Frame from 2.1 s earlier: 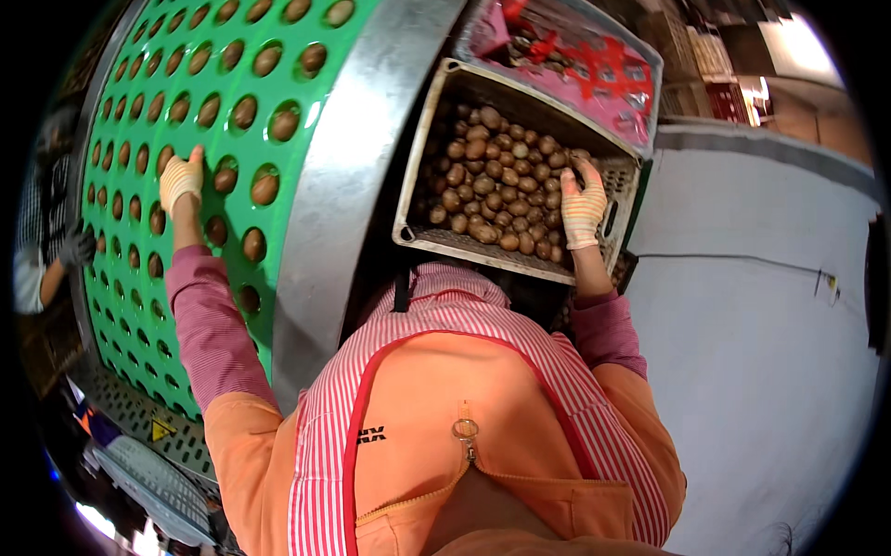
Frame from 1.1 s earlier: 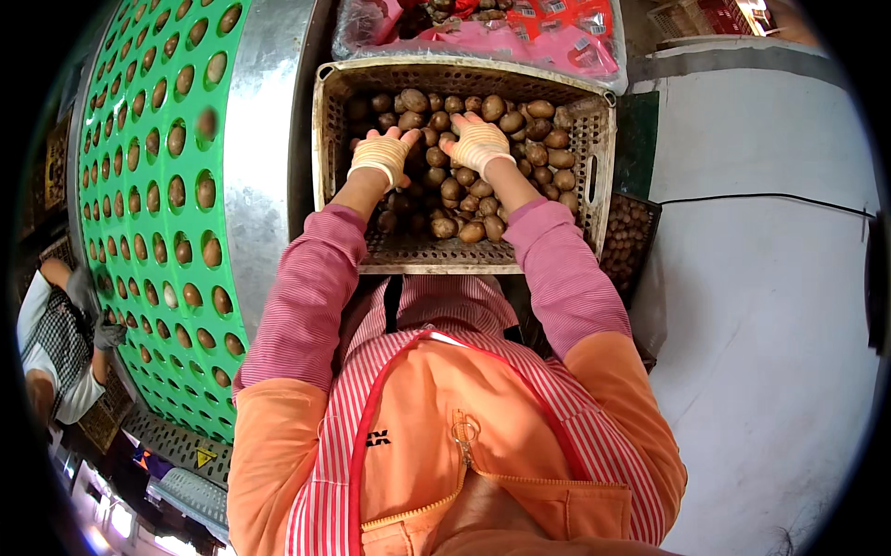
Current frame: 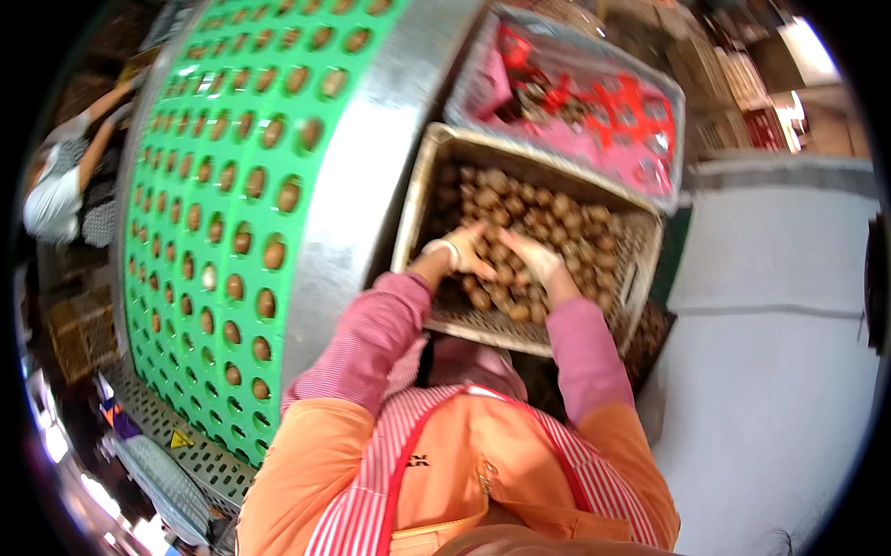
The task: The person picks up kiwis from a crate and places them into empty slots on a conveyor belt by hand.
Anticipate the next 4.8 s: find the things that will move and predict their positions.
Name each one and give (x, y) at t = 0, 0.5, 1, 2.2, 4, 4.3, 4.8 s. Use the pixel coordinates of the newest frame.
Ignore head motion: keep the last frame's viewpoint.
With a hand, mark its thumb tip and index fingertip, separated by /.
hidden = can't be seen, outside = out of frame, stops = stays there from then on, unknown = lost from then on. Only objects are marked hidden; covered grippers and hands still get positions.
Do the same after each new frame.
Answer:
bunch of brown kiwis: (493, 253) (498, 252) (489, 252) (231, 359) hidden hidden hidden
left hand: (490, 280)/(483, 221) (497, 285)/(486, 221) (494, 282)/(478, 222) (245, 375)/(205, 343) (193, 347)/(183, 327) (193, 398)/(184, 390) (280, 433)/(267, 426)
right hand: (499, 232)/(496, 236) (503, 230)/(496, 239) (492, 237)/(481, 244) (208, 355)/(211, 343) (255, 348)/(232, 343) (293, 334)/(272, 324) (293, 326)/(274, 317)

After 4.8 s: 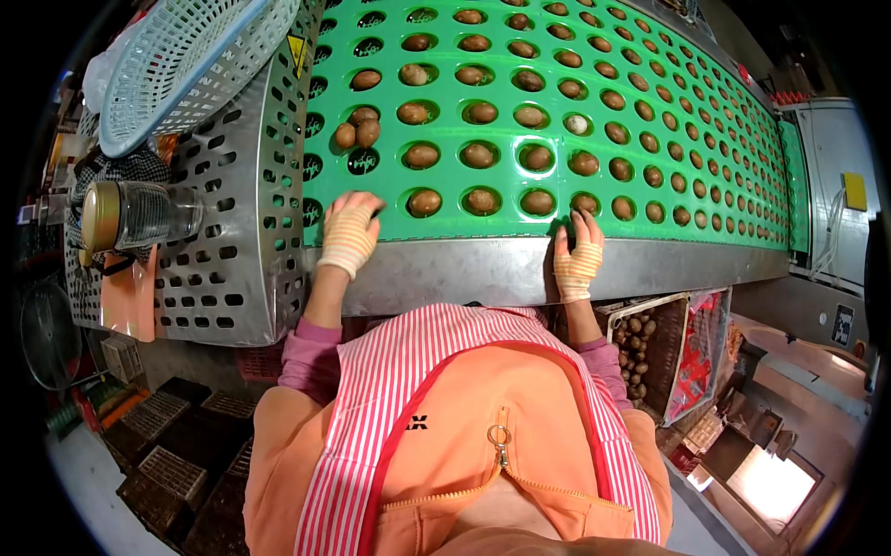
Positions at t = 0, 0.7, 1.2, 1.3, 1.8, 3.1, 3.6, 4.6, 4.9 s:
left hand: (374, 217)/(379, 197) (363, 162)/(357, 137) (335, 165)/(340, 127) (332, 164)/(336, 135) (433, 130)/(438, 113) (576, 217)/(595, 192) (574, 221)/(592, 199) (574, 227)/(584, 205) (576, 229)/(586, 206)
right hand: (563, 229)/(574, 213) (565, 225)/(575, 210) (562, 223)/(572, 211) (562, 223)/(572, 210) (561, 225)/(569, 216) (585, 267)/(586, 257) (628, 388)/(636, 396) (603, 364)/(607, 365) (611, 395)/(608, 401)

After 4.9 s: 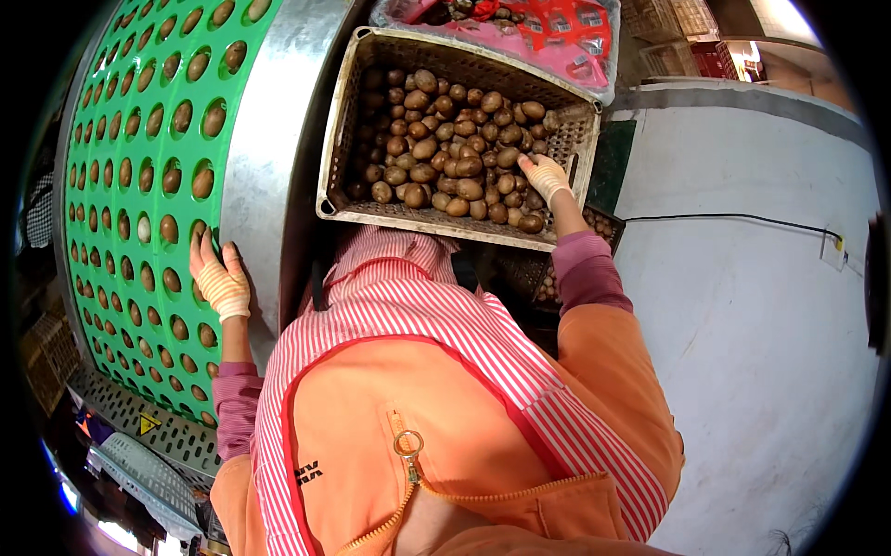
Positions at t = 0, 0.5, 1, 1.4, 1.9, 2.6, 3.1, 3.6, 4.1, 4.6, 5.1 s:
bunch of brown kiwis: (457, 167) (457, 167) (459, 169) (459, 175) (456, 175) (447, 177) (453, 139) (255, 140) (181, 285) (153, 220) hidden
left hand: (228, 242)/(207, 227) (272, 194)/(248, 168) (425, 149)/(403, 135) (424, 151)/(409, 140) (443, 143)/(432, 143) (452, 199)/(435, 148) (454, 160)/(445, 109) (264, 169)/(239, 108) (181, 306)/(179, 276) (148, 237)/(155, 222) (119, 264)/(131, 249)
right hand: (519, 155)/(535, 151) (488, 170)/(512, 157) (485, 162)/(512, 161) (495, 160)/(508, 169) (493, 153)/(498, 168) (454, 148)/(443, 157) (465, 110)/(439, 121) (245, 103)/(244, 119) (161, 272)/(167, 249) (135, 185)/(142, 158) (149, 185)/(157, 170)

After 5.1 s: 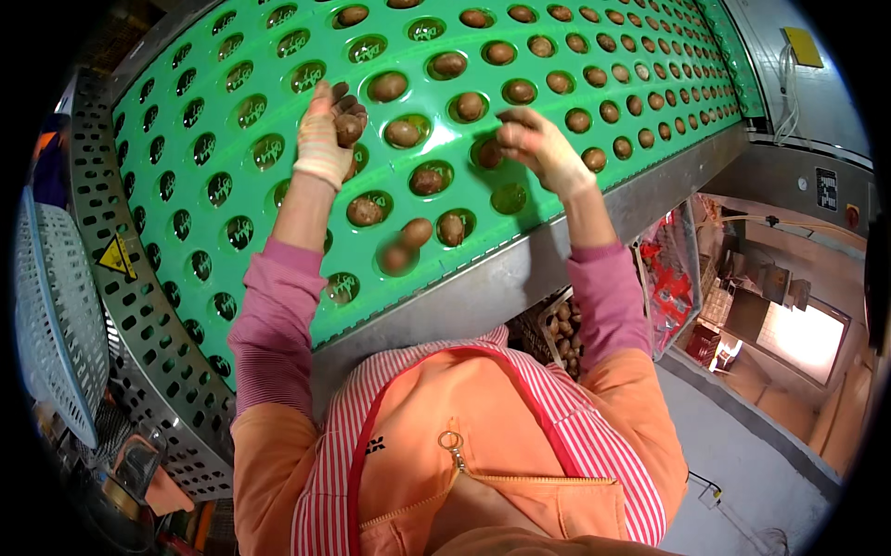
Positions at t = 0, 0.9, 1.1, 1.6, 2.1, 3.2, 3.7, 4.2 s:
left hand: (337, 82)/(350, 87) (405, 218)/(402, 200) (367, 225)/(378, 197) (345, 171)/(335, 149) (317, 123)/(309, 108) (334, 239)/(332, 221) (434, 225)/(415, 205) (462, 216)/(476, 196)
right hand: (505, 129)/(498, 117) (427, 225)/(425, 186) (462, 222)/(464, 197) (517, 237)/(525, 220) (520, 234)/(528, 221) (518, 231)/(525, 219) (587, 317)/(593, 310) (582, 357)/(595, 347)

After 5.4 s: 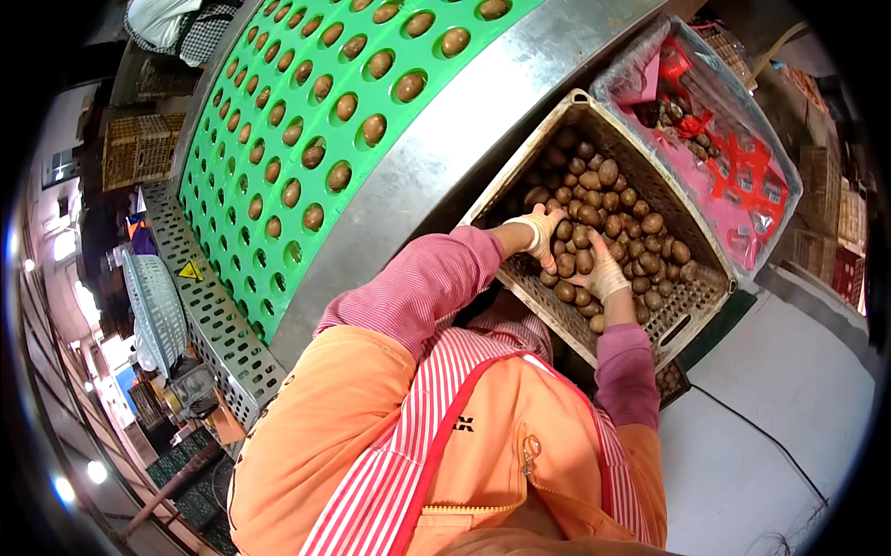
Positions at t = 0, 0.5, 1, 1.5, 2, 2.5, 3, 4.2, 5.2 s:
bunch of brown kiwis: (574, 253) (566, 238) (556, 176) (243, 253) (249, 289) hidden hidden hidden hidden
brown oval kiwi: hidden hidden hidden hidden hidden (253, 269) (253, 269) (253, 269) (258, 320)
left hand: (549, 271)/(562, 211) (559, 263)/(563, 203) (562, 219)/(552, 130) (281, 240)/(256, 215) (282, 299)/(260, 285) (235, 242)/(223, 227) (250, 253)/(233, 248) (246, 239)/(234, 224) (274, 305)/(261, 290)
right hand: (591, 227)/(581, 234) (584, 212)/(563, 217) (580, 130)/(553, 133) (240, 229)/(250, 224) (253, 292)/(253, 274) (242, 205)/(232, 206) (259, 221)/(241, 216) (362, 194)/(351, 181) (362, 191)/(353, 178)

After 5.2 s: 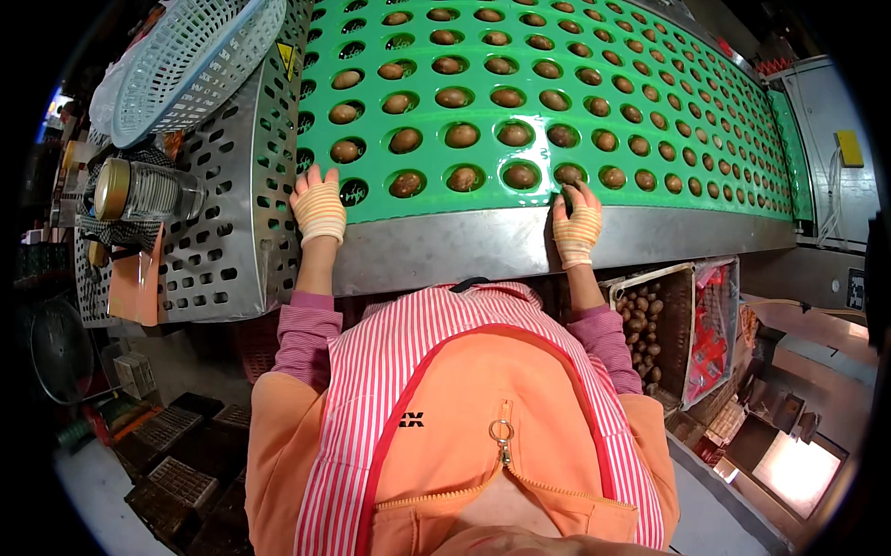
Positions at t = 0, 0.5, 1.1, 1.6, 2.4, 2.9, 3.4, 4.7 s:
brown oval kiwi: hidden hidden hidden (648, 316) (608, 279) (356, 148) hidden hidden
left hand: (328, 192)/(332, 164) (398, 207)/(402, 185) (444, 163)/(437, 124) (464, 179)/(468, 148) (627, 291)/(618, 250) (373, 178)/(375, 157) (467, 191)/(458, 153) (611, 336)/(624, 336)
right hand: (559, 199)/(567, 186) (559, 199)/(567, 187) (564, 202)/(572, 191) (643, 312)/(653, 309) (605, 298)/(622, 264) (634, 333)/(643, 327) (615, 336)/(620, 335) (616, 366)/(628, 356)

